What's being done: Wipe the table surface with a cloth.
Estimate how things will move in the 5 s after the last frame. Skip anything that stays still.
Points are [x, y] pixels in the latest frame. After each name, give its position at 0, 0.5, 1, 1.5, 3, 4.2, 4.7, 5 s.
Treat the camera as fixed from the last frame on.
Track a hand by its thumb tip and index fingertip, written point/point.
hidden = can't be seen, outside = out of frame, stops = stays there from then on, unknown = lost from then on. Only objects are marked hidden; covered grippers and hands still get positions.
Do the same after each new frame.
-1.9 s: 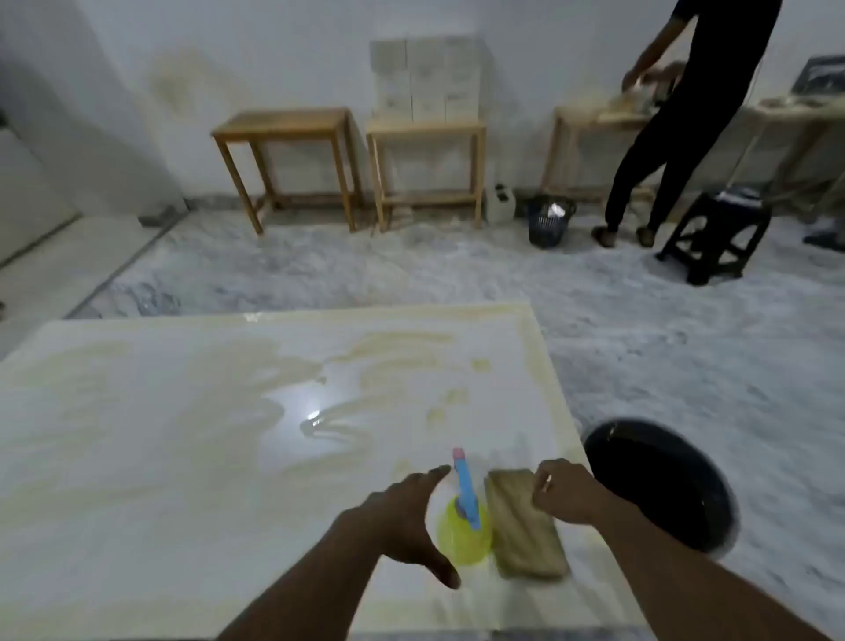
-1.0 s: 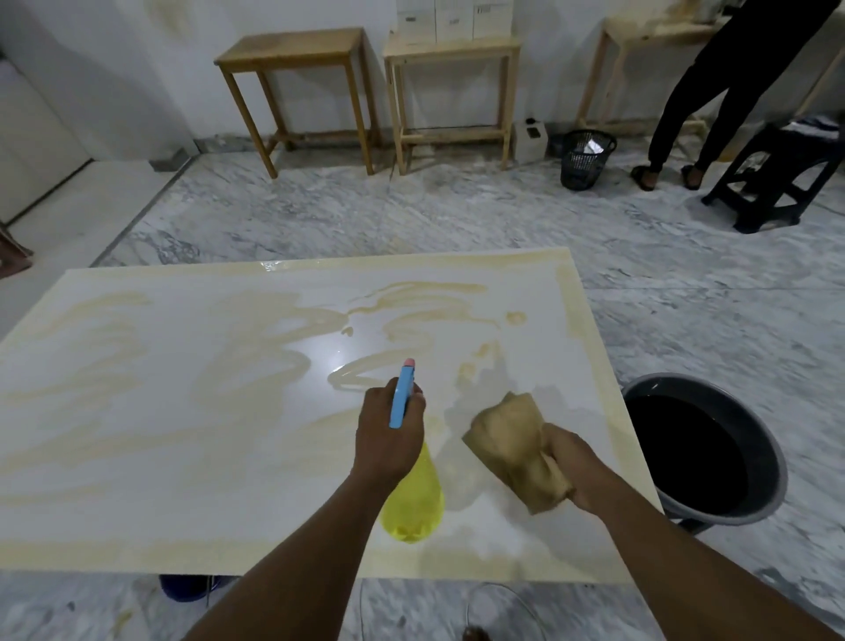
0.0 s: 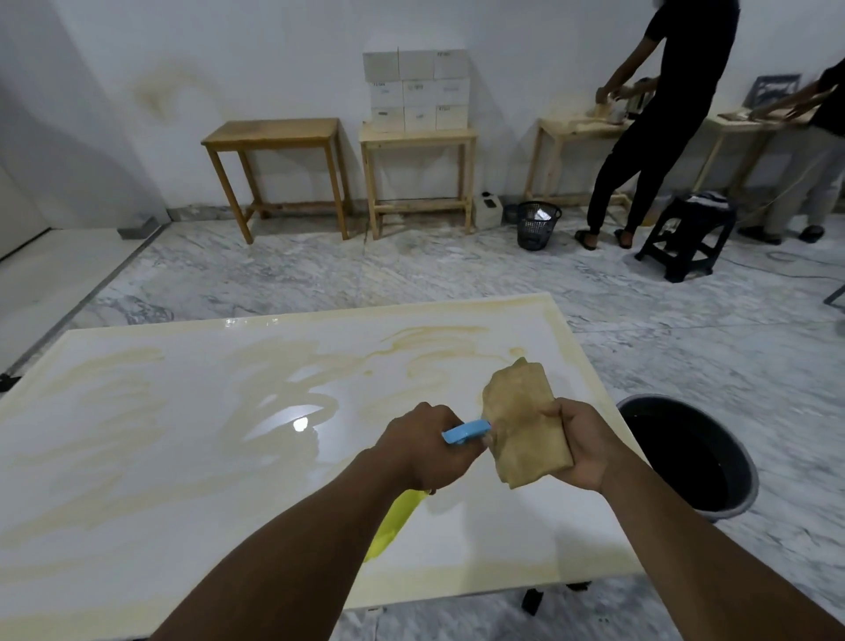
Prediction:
yellow spray bottle with blue trigger: [407, 502] [427, 410] [423, 386] [386, 443] [368, 384] [284, 421] [308, 403] [270, 439]
tan cloth: [524, 423] [516, 375] [515, 326] [481, 414] [470, 326] [431, 329] [433, 322] [402, 378]
left hand: [488, 432]/[446, 459] [474, 350]/[454, 371] [450, 332]/[440, 352] [422, 373]/[412, 397] [398, 334]/[389, 358] [319, 353]/[316, 377] [339, 352]/[329, 376] [308, 373]/[304, 393]
right hand: [540, 414]/[513, 409] [522, 366]/[512, 368] [510, 347]/[503, 337] [476, 447]/[462, 424] [466, 347]/[457, 331] [437, 328]/[429, 326] [426, 337]/[422, 337] [398, 401]/[388, 390]

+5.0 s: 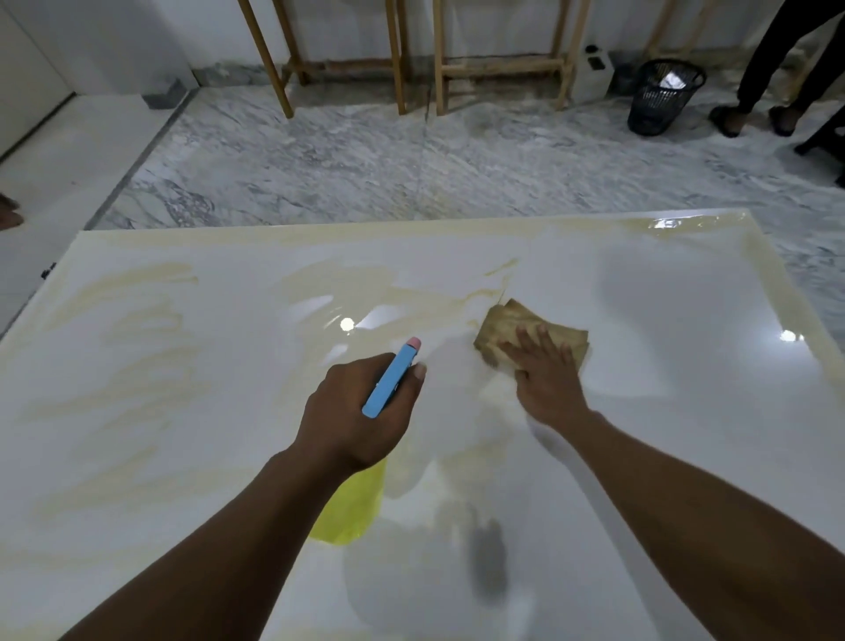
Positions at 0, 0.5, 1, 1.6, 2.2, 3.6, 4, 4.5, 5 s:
yellow spray bottle with blue trigger: [362, 476] outside [310, 455] [312, 415] outside [147, 487] outside outside [120, 398]
tan cloth: [528, 338] [417, 568] [548, 282] [509, 258] [401, 525] [417, 318] [314, 556] [326, 495] [366, 212]
left hand: [420, 362]/[406, 384] [258, 600]/[264, 610] [371, 335]/[350, 379] [353, 323]/[338, 359] [151, 586]/[145, 622] [217, 381]/[201, 415] outside outside [189, 306]/[170, 337]
right hand: [525, 375]/[501, 351] [427, 587]/[425, 569] [555, 281]/[540, 268] [499, 283]/[495, 272] [392, 568]/[371, 522] [409, 347]/[401, 326] [307, 601]/[283, 559] [340, 483]/[331, 461] [384, 224]/[372, 220]

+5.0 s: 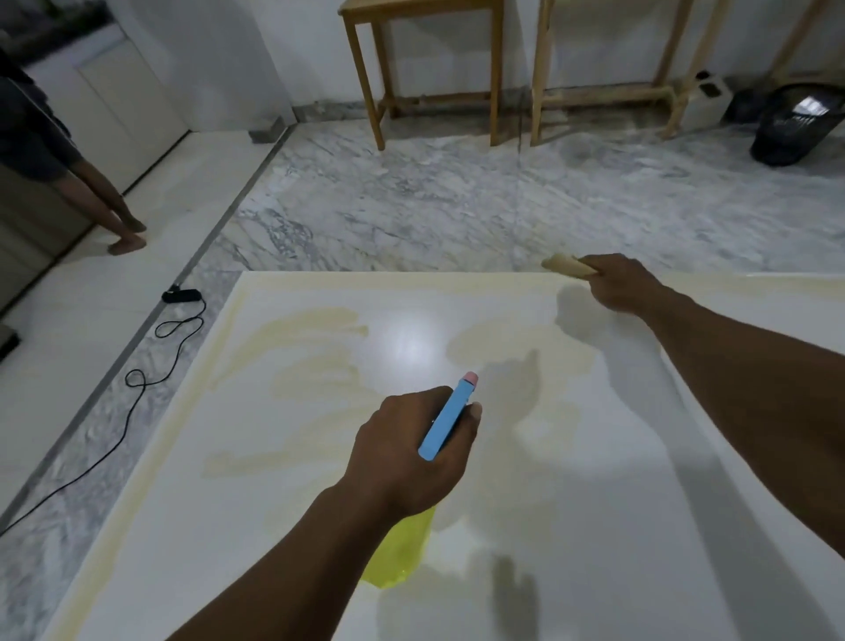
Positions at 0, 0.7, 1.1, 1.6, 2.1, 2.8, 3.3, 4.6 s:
yellow spray bottle with blue trigger: [409, 518] outside outside [238, 629] [293, 484] outside outside outside
tan cloth: [570, 267] [539, 518] outside [542, 366] [521, 310] outside [426, 517] [363, 626]
left hand: [474, 402]/[446, 437] [367, 598]/[338, 636] outside [327, 481]/[300, 522] [351, 383]/[332, 417] outside [130, 599]/[108, 640] outside
right hand: [595, 282]/[573, 275] [535, 575]/[504, 525] outside [543, 360]/[533, 354] [522, 340]/[502, 320] outside [430, 519]/[433, 487] outside/[333, 633]

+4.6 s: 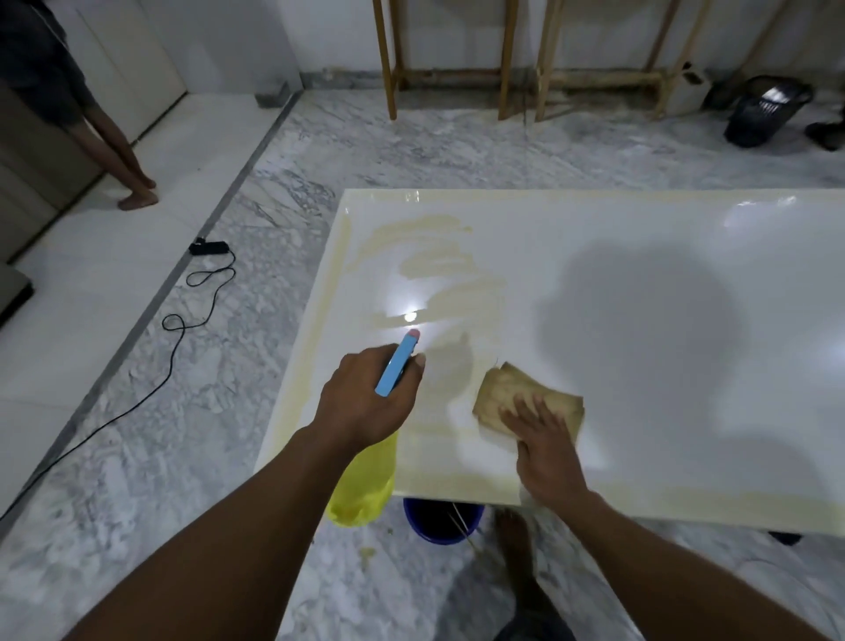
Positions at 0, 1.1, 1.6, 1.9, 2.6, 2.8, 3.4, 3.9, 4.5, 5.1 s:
yellow spray bottle with blue trigger: [372, 452] [397, 310] [357, 383] [280, 529] [302, 351] [311, 300] [313, 307] [231, 443] [201, 400] [264, 269]
tan cloth: [527, 403] [495, 206] [495, 303] [474, 425] [474, 275] [459, 183] [456, 238] [432, 397] [411, 356] [427, 210]
left hand: [425, 352]/[400, 387] [427, 242]/[411, 271] [399, 301]/[383, 332] [347, 414]/[319, 452] [354, 268]/[332, 300] [352, 228]/[338, 258] [348, 240]/[333, 269] [284, 345]/[271, 377] [258, 306]/[245, 339] [305, 212]/[295, 237]
right hand: [527, 447]/[500, 414] [510, 219]/[499, 210] [497, 335]/[476, 314] [480, 463]/[449, 435] [487, 271]/[474, 268] [465, 186]/[462, 187] [458, 260]/[443, 246] [438, 438]/[412, 405] [417, 342]/[410, 338] [424, 225]/[421, 215]

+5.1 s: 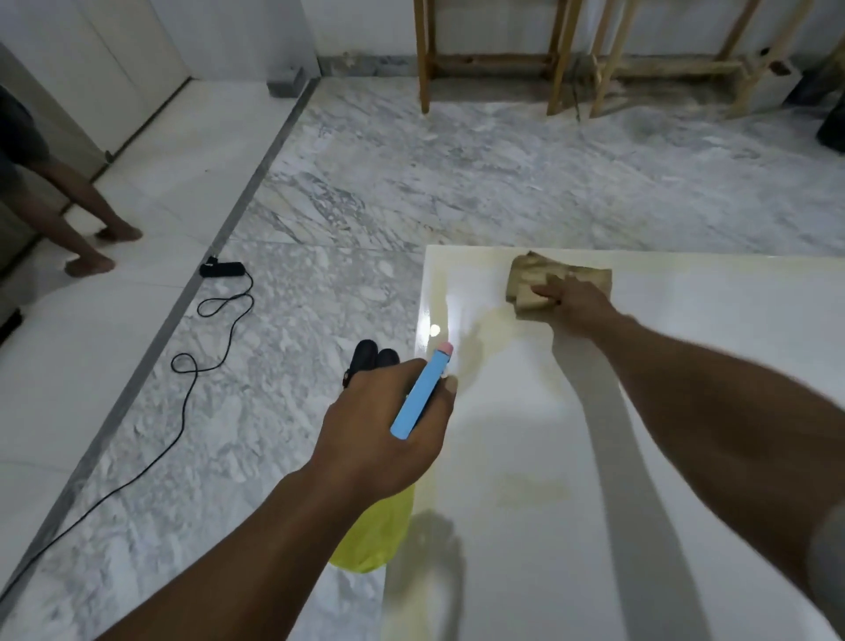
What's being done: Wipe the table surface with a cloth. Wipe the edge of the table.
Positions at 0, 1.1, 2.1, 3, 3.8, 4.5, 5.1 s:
yellow spray bottle with blue trigger: [383, 500] outside [280, 480] outside outside [139, 531] [85, 509]
tan cloth: [556, 286] outside [493, 283] outside [462, 538] [378, 449] [323, 439]
left hand: [449, 376]/[425, 413] outside [346, 377]/[329, 409] outside [286, 500]/[245, 527] [266, 471]/[230, 473] [206, 468]/[143, 476]
right hand: [554, 310]/[542, 289] outside [485, 310]/[471, 288] outside [510, 545]/[474, 479] [430, 411]/[384, 394] [352, 417]/[347, 394]

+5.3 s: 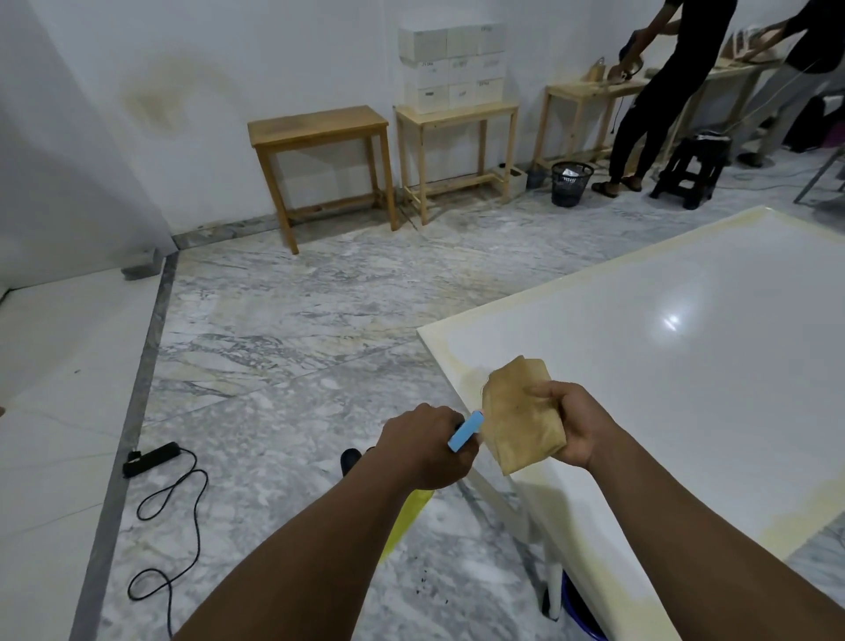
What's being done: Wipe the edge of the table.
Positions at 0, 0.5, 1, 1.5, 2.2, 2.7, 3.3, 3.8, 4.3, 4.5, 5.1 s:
yellow spray bottle with blue trigger: [417, 497] [396, 433] [376, 386] [375, 391] [391, 415] [404, 491] outside outside outside outside [379, 542]
tan cloth: [522, 414] [500, 368] [439, 318] [446, 329] [462, 355] [500, 409] [588, 531] [641, 601] outside [686, 620] [473, 464]
left hand: [477, 431]/[449, 448] [438, 373]/[419, 386] [409, 337]/[395, 355] [404, 348]/[393, 362] [423, 369]/[409, 382] [444, 430]/[428, 444] [511, 558]/[486, 574] [559, 607]/[539, 631] [603, 621]/outside [593, 614]/outside [437, 484]/[413, 501]
right hand: [531, 396]/[515, 395] [507, 356]/[503, 361] [429, 337]/[434, 332] [424, 333]/[424, 318] [439, 363]/[437, 343] [471, 418]/[468, 392] [547, 547]/[543, 500] [609, 621]/[589, 568] outside [724, 577]/[662, 572] [491, 430]/[456, 444]

